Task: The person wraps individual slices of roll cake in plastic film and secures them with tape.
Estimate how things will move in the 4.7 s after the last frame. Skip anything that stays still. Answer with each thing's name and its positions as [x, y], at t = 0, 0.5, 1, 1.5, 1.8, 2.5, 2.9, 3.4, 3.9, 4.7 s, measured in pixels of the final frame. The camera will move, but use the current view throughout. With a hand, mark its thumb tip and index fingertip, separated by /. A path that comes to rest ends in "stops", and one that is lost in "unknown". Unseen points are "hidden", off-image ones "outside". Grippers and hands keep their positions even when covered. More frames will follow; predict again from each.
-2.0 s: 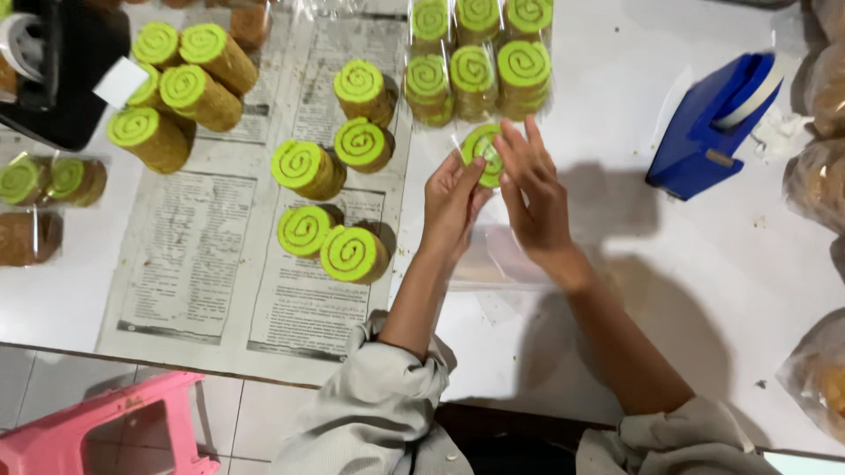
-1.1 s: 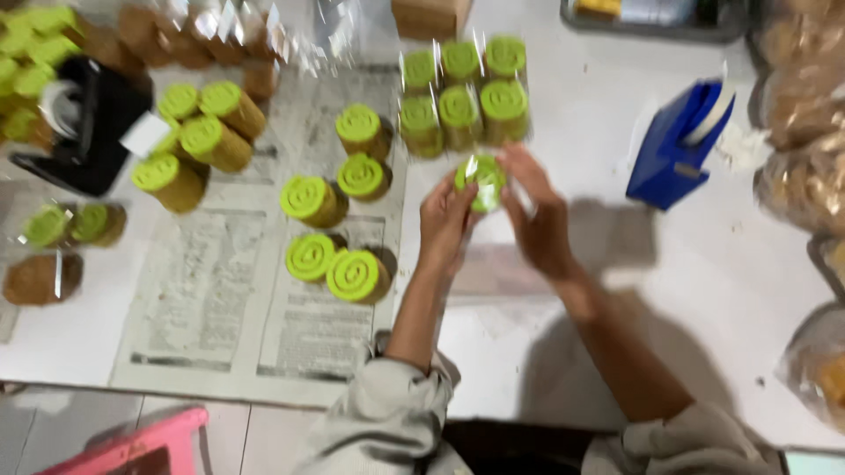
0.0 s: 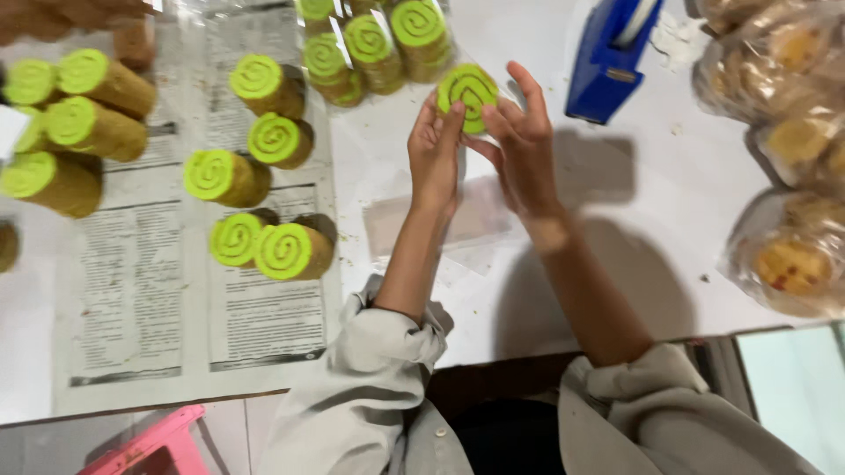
green roll cake slice in plastic film: [467, 96] [501, 103] [477, 97] [488, 99] [509, 97] [549, 102] [521, 100] [497, 106] [444, 107] [396, 109]
left hand: [460, 103]/[453, 82] [481, 106]/[479, 82] [464, 103]/[455, 86] [477, 104]/[470, 90] [500, 102]/[503, 92] [539, 105]/[540, 97] [510, 105]/[513, 94] [485, 112]/[489, 99] [431, 114]/[430, 101] [389, 122]/[381, 103]
right hand: [484, 108]/[506, 67] [507, 110]/[543, 68] [502, 108]/[510, 102] [510, 111]/[520, 96] [533, 110]/[539, 94] [630, 67]/[623, 69] [644, 55]/[639, 80] [620, 91]/[618, 109] [536, 91]/[541, 100] [408, 116]/[411, 118]

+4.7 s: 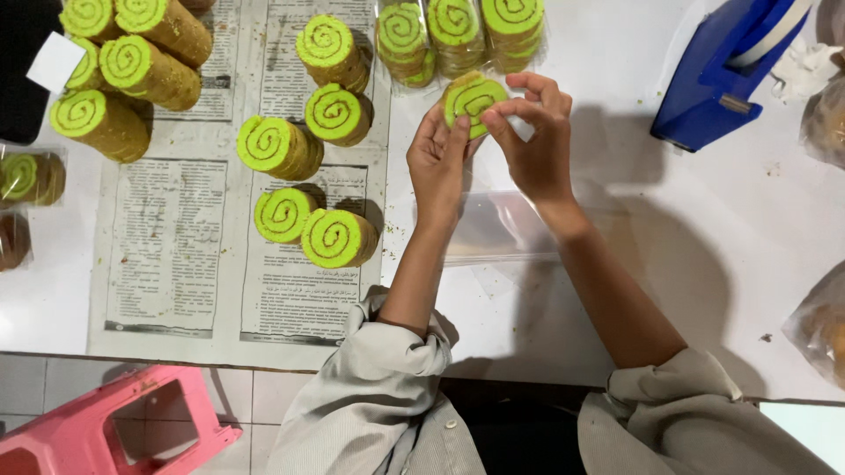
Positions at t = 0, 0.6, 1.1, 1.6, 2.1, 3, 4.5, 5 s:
green roll cake slice in plastic film: [474, 104] [471, 105] [471, 108] [473, 109] [475, 109] [483, 110] [469, 100] [489, 119]
left hand: [464, 118]/[457, 94] [456, 115]/[449, 94] [459, 116]/[456, 96] [459, 117]/[453, 99] [465, 117]/[459, 96] [474, 119]/[466, 97] [457, 121]/[439, 95] [486, 129]/[473, 106]
right hand: [486, 113]/[489, 117] [507, 99]/[530, 85] [508, 101]/[542, 79] [506, 106]/[543, 74] [512, 103]/[545, 82] [502, 104]/[551, 64] [479, 112]/[484, 120] [492, 131]/[527, 79]

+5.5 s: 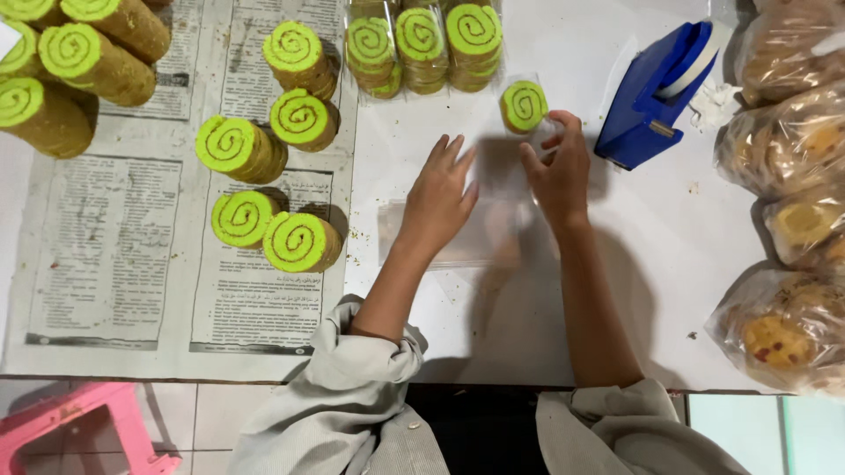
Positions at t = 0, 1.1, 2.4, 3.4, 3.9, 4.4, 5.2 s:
green roll cake slice in plastic film: [524, 106] [519, 62] stops
green spiral roll cake slice: [300, 116] [300, 116] [300, 116] [300, 116] [295, 118] [368, 75] [453, 129]
clear plastic film sheet: hidden hidden hidden [356, 173] [352, 182] [388, 184] [448, 149]
left hand: [474, 180]/[474, 148] [462, 168]/[473, 145] [335, 139]/[328, 115] [354, 179]/[307, 172] [366, 179]/[323, 178] [392, 170]/[363, 162] [427, 132]/[432, 86]
right hand: [525, 148]/[554, 116] [489, 116]/[508, 80] [399, 102]/[395, 101] [297, 108]/[280, 96] [275, 148]/[290, 103] [367, 107]/[336, 43] [450, 168]/[458, 96]

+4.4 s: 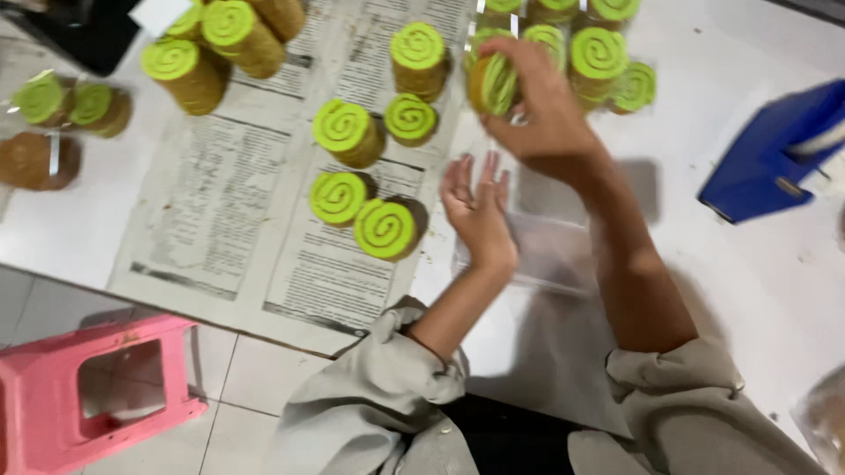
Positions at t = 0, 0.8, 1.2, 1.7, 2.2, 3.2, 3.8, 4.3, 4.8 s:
green spiral roll cake slice: [495, 84] [564, 149] [571, 152] [570, 165] [583, 193] [552, 166] [542, 148] [537, 141] [558, 155]
clear plastic film sheet: [478, 191] [552, 168] [565, 162] [570, 174] [596, 173] [559, 166] [549, 156] [548, 146] [564, 154]
left hand: [487, 179]/[458, 166] [538, 148]/[548, 104] [547, 148]/[556, 106] [553, 150]/[563, 107] [589, 199]/[584, 138] [551, 158]/[542, 126] [539, 149]/[537, 114] [540, 144]/[546, 126] [555, 158]/[561, 126]
right hand: [491, 114]/[480, 50] [553, 187]/[583, 117] [565, 187]/[604, 112] [566, 194]/[621, 112] [633, 142]/[626, 134] [566, 192]/[575, 185] [573, 171]/[590, 155] [594, 163]/[590, 140] [578, 184]/[590, 181]

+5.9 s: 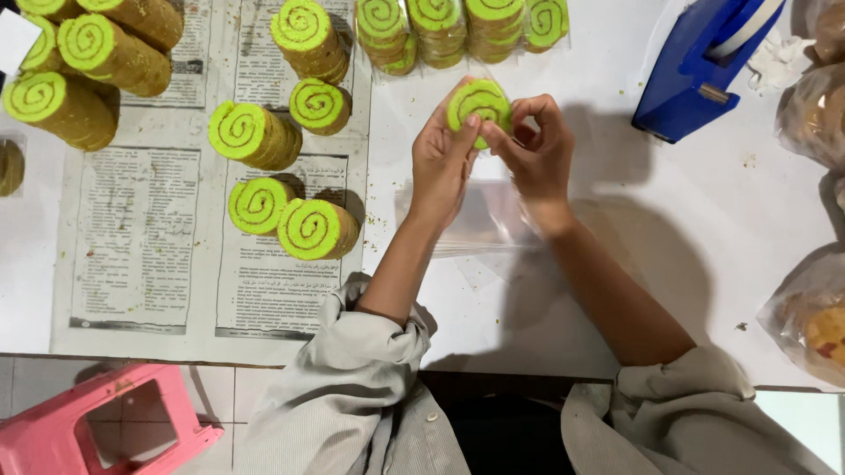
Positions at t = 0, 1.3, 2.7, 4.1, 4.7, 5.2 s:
green spiral roll cake slice: [479, 113] [469, 120] [642, 121] [497, 85] [476, 80] [482, 81]
clear plastic film sheet: [479, 113] [469, 120] [641, 119] [497, 85] [476, 80] [482, 78]
left hand: [477, 118]/[469, 80] [471, 118]/[467, 78] [640, 119]/[636, 109] [490, 86]/[475, 73] [469, 84]/[451, 65] [467, 93]/[458, 77]
right hand: [484, 122]/[514, 127] [486, 149]/[472, 93] [729, 82]/[727, 84] [564, 88]/[573, 92] [490, 81]/[495, 84] [495, 91]/[531, 64]

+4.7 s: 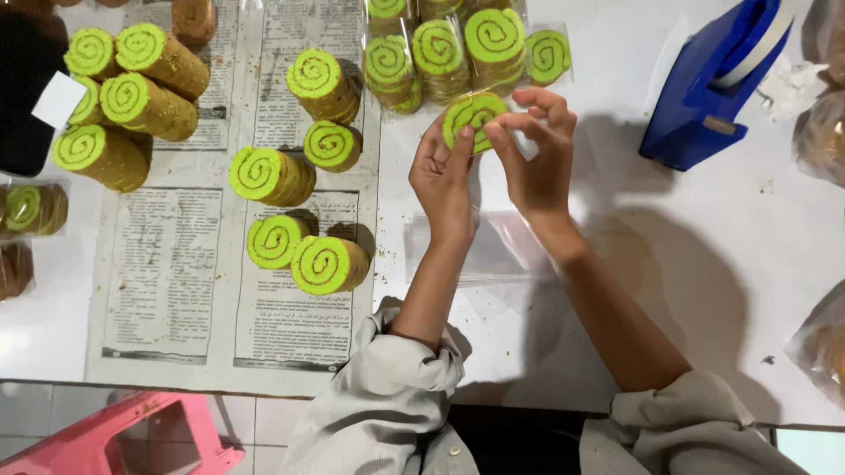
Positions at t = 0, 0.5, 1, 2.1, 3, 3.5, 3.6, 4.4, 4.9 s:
green spiral roll cake slice: [475, 123] [480, 124] [517, 131] [504, 129] [512, 131] [514, 127] [513, 130] [484, 120] [494, 121]
clear plastic film sheet: [475, 123] [480, 122] [517, 130] [504, 129] [512, 131] [514, 127] [513, 130] [484, 120] [494, 121]
left hand: [468, 127]/[452, 109] [467, 135]/[459, 119] [501, 141]/[492, 117] [492, 136]/[488, 118] [508, 145]/[490, 111] [510, 150]/[512, 130] [510, 149]/[514, 130] [489, 142]/[478, 106] [499, 138]/[491, 109]
right hand: [489, 124]/[494, 126] [493, 134]/[525, 110] [529, 126]/[577, 72] [513, 129]/[585, 48] [514, 126]/[585, 54] [512, 124]/[588, 51] [508, 120]/[585, 52] [511, 121]/[509, 120] [495, 134]/[496, 133]

